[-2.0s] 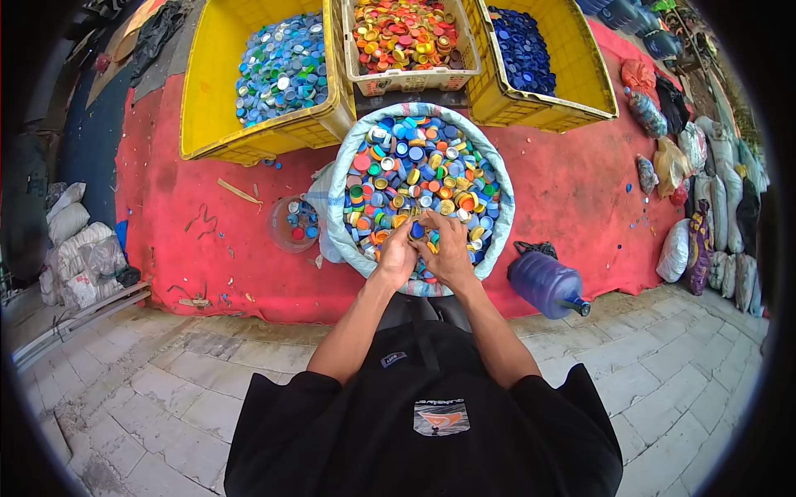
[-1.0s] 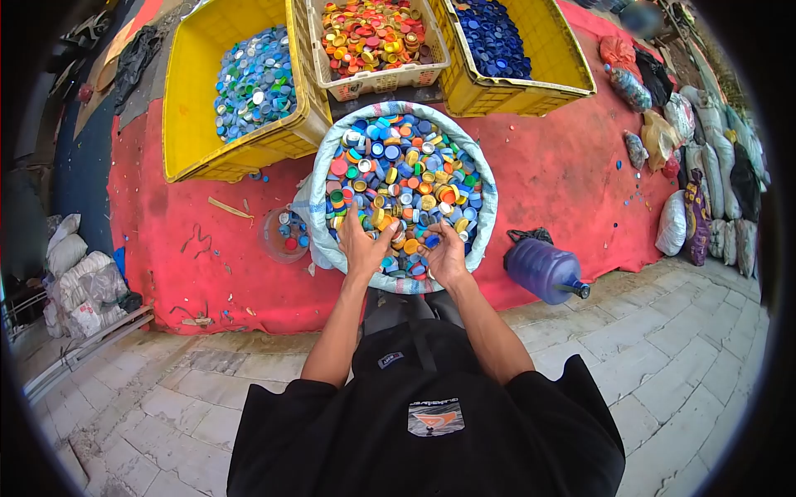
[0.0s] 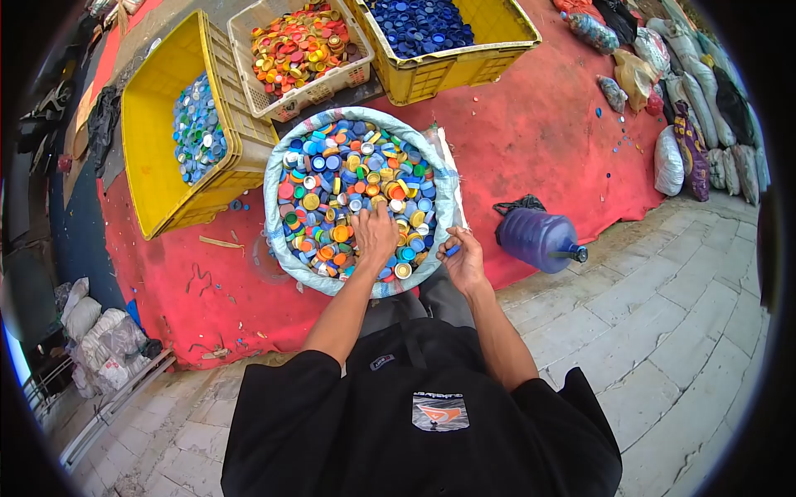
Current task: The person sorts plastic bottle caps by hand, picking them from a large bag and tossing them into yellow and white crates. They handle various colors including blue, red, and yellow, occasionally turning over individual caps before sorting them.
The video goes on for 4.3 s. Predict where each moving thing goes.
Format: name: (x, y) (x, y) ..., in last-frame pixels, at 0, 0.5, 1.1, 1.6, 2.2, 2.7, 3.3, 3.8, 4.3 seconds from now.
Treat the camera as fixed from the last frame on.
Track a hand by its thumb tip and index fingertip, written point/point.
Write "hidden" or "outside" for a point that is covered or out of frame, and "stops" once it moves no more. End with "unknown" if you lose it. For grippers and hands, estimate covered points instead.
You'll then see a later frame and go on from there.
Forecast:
dark blue bottle caps: (451, 250) hidden hidden (452, 204) (470, 236) (487, 254) (565, 210) (548, 169) (530, 72)
dark blue bottle caps: hidden (362, 231) hidden hidden hidden (404, 235) (501, 196) (508, 168) (491, 68)
left hand: (392, 221)/(383, 207) (360, 232)/(364, 219) (348, 239)/(347, 243) (418, 244)/(417, 230) (428, 240)/(427, 232) (413, 221)/(417, 214) (506, 175)/(508, 178) (502, 147)/(507, 152) (479, 43)/(487, 57)
right hand: (461, 227)/(450, 231) (432, 208)/(436, 208) (413, 182)/(410, 168) (468, 187)/(441, 179) (480, 216)/(463, 225) (499, 241)/(485, 235) (566, 210)/(561, 195) (561, 151)/(541, 153) (555, 63)/(525, 59)

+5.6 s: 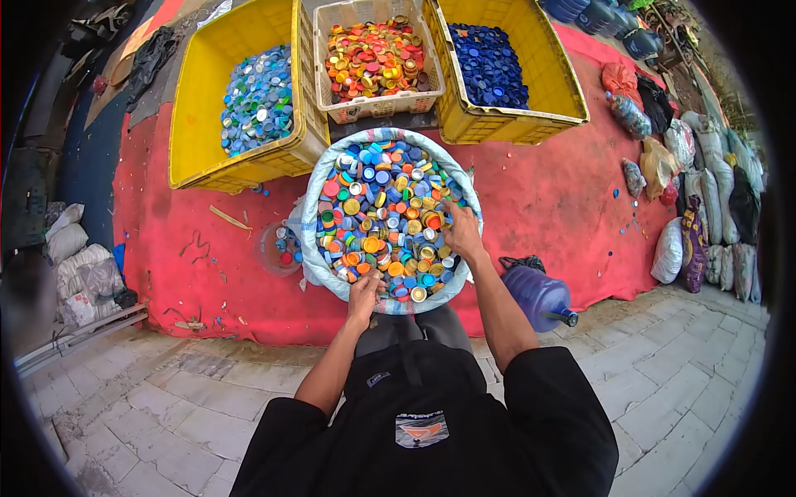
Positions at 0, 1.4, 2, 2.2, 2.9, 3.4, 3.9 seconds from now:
gold bottle caps: hidden (484, 286) (468, 277) (462, 274) (436, 259) (432, 255) (420, 266)
gold bottle caps: hidden hidden (394, 257) (381, 273) (409, 257) (386, 268) (378, 264)
left hand: (378, 274)/(384, 285) (445, 259)/(462, 239) (388, 254)/(399, 245) (378, 255)/(387, 259) (417, 252)/(420, 254) (378, 249)/(397, 249) (359, 243)/(384, 235)
right hand: (448, 228)/(446, 201) (494, 286)/(486, 266) (447, 275)/(445, 264) (441, 274)/(443, 265) (421, 271)/(426, 241) (429, 250)/(424, 231) (432, 256)/(415, 238)

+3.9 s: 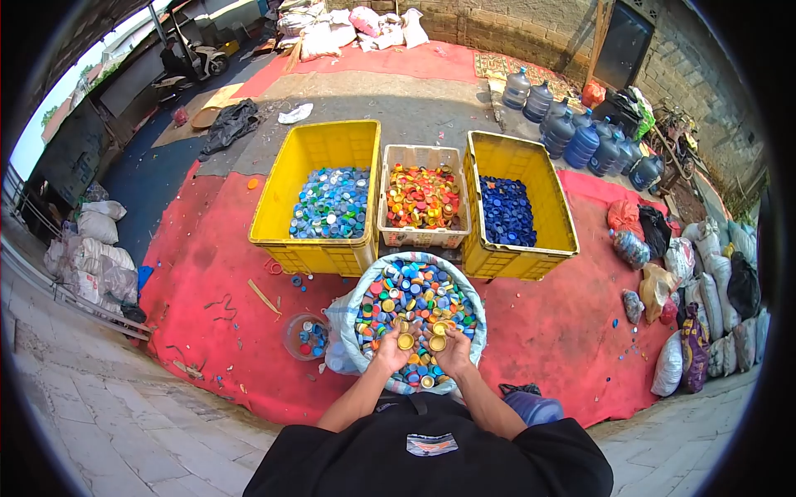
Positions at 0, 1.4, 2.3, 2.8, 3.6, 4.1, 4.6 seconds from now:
yellow-orange bottle cap: hidden (398, 333) (398, 333) (398, 333) (398, 333) (359, 334) (360, 346)
left hand: (396, 321)/(414, 320) (389, 342)/(399, 348) (393, 350)/(394, 350) (393, 344)/(386, 325) (398, 339)/(402, 317) (354, 321)/(360, 324) (375, 340)/(371, 340)
right hand: (448, 331)/(437, 321) (457, 340)/(456, 341) (442, 327)/(455, 322) (468, 327)/(466, 320) (431, 345)/(429, 345) (405, 361)/(414, 347) (407, 357)/(417, 348)

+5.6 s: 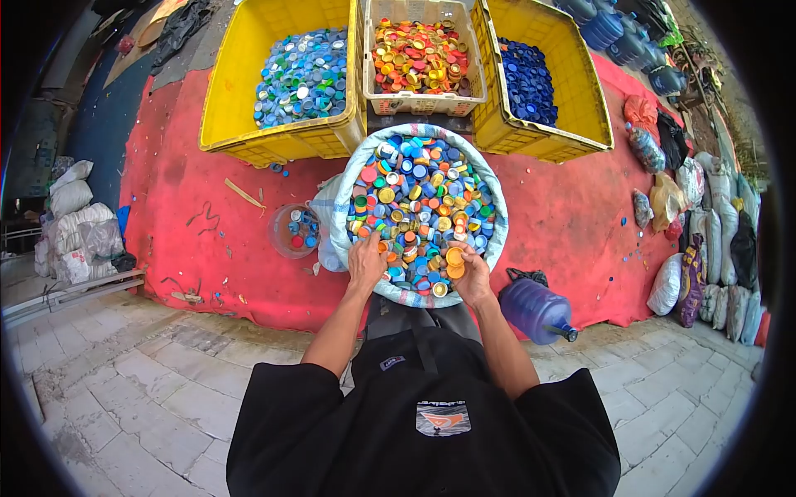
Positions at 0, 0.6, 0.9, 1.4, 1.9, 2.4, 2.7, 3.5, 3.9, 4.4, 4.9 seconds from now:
orange bottle caps: (455, 263) (444, 259) (446, 259) (465, 87) hidden hidden hidden hidden hidden hidden hidden
yellow-orange bottle cap: hidden (385, 266) (398, 265) (425, 78) hidden hidden hidden hidden hidden hidden hidden
left hand: (386, 253)/(378, 236) (383, 238)/(395, 242) (397, 239)/(412, 243) (376, 59)/(420, 71) (363, 235)/(377, 249) (383, 258)/(393, 259) (384, 265)/(389, 265) (404, 248)/(400, 245) (431, 201)/(425, 181) (435, 195)/(431, 178) (404, 192)/(410, 189)
right hand: (465, 254)/(452, 243) (454, 253)/(440, 235) (461, 253)/(446, 236) (508, 101)/(475, 89) (476, 260)/(468, 260) (470, 258)/(471, 253) (468, 274)/(473, 264) (468, 264)/(471, 253) (495, 260)/(485, 261) (494, 260)/(488, 255) (484, 247)/(480, 244)

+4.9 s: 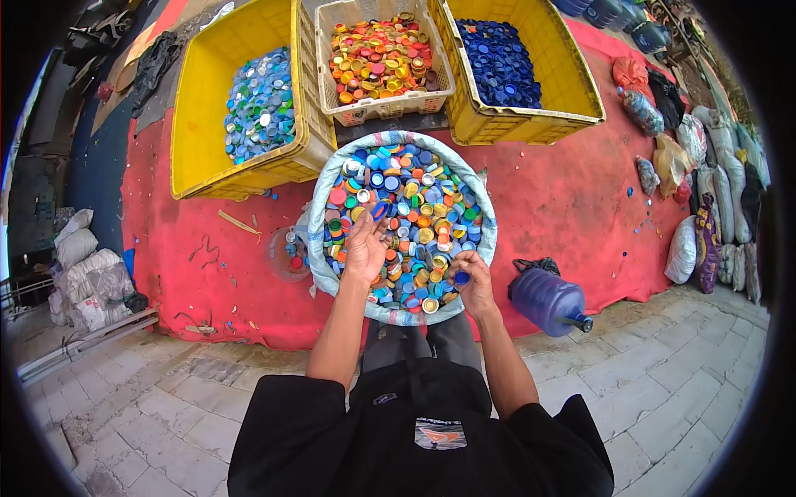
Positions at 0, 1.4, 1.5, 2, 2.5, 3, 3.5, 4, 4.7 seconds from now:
dark blue bottle caps: (461, 277) hidden hidden hidden (431, 247) (447, 247) (470, 242) (500, 261) hidden
dark blue bottle caps: (379, 211) (351, 231) (353, 236) (338, 236) (356, 232) (377, 227) (402, 221) (455, 232) hidden
left hand: (366, 215)/(375, 209) (352, 232)/(347, 222) (346, 232)/(344, 223) (324, 218)/(334, 222) (367, 151)/(343, 144) (363, 144)/(347, 140) (396, 190)/(416, 195) (447, 200)/(471, 212) (397, 221)/(401, 222)
right hand: (463, 261)/(459, 258) (409, 237)/(416, 219) (400, 228)/(406, 203) (388, 213)/(391, 187) (428, 225)/(429, 215) (443, 227)/(443, 216) (491, 224)/(463, 208) (525, 249)/(503, 243) (506, 248)/(502, 252)

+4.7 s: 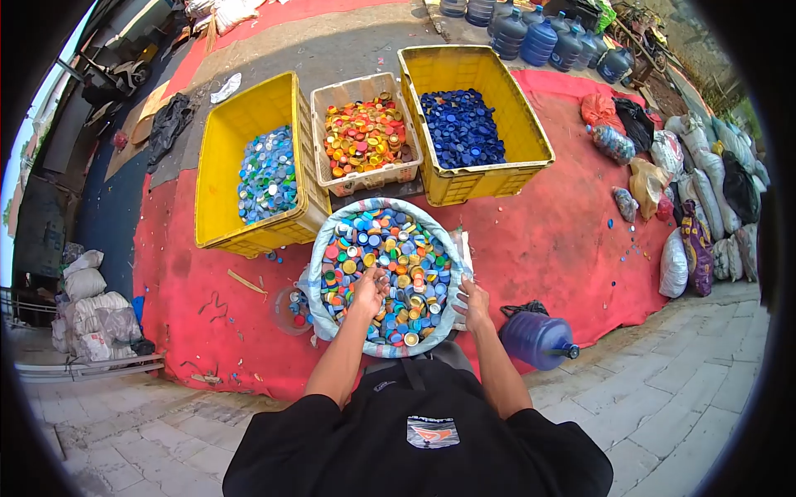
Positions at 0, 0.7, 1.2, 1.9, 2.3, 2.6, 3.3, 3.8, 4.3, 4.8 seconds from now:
dark blue bottle cap: hidden hidden hidden hidden hidden (388, 297) hidden hidden (445, 302) (445, 318)
left hand: (376, 266)/(380, 268) (359, 308)/(361, 312) (339, 317)/(345, 321) (381, 297)/(378, 294) (381, 296)/(387, 301) (390, 299)/(390, 298) (385, 304)/(389, 300) (369, 301)/(378, 298) (396, 331)/(388, 305) (402, 326)/(395, 304)
right hand: (462, 278)/(462, 285) (411, 284)/(414, 274) (365, 286)/(354, 269) (379, 306)/(383, 273) (386, 311)/(393, 280) (387, 307)/(396, 282) (386, 317)/(397, 293) (386, 310)/(398, 287) (458, 293)/(450, 288) (453, 304)/(446, 303)

